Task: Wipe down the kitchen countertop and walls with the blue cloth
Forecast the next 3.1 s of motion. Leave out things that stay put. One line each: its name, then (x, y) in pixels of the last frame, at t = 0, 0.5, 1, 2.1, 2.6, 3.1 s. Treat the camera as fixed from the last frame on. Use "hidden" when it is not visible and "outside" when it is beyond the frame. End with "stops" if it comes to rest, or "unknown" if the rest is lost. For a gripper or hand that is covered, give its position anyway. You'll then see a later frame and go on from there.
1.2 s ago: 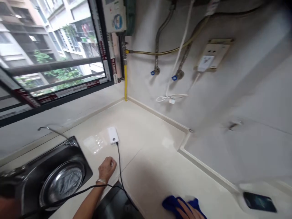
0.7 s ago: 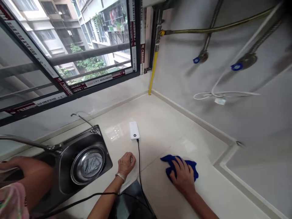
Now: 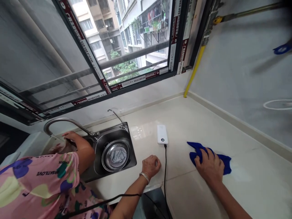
blue cloth: (210, 158) (209, 170) (209, 185) hidden (208, 204) (188, 140)

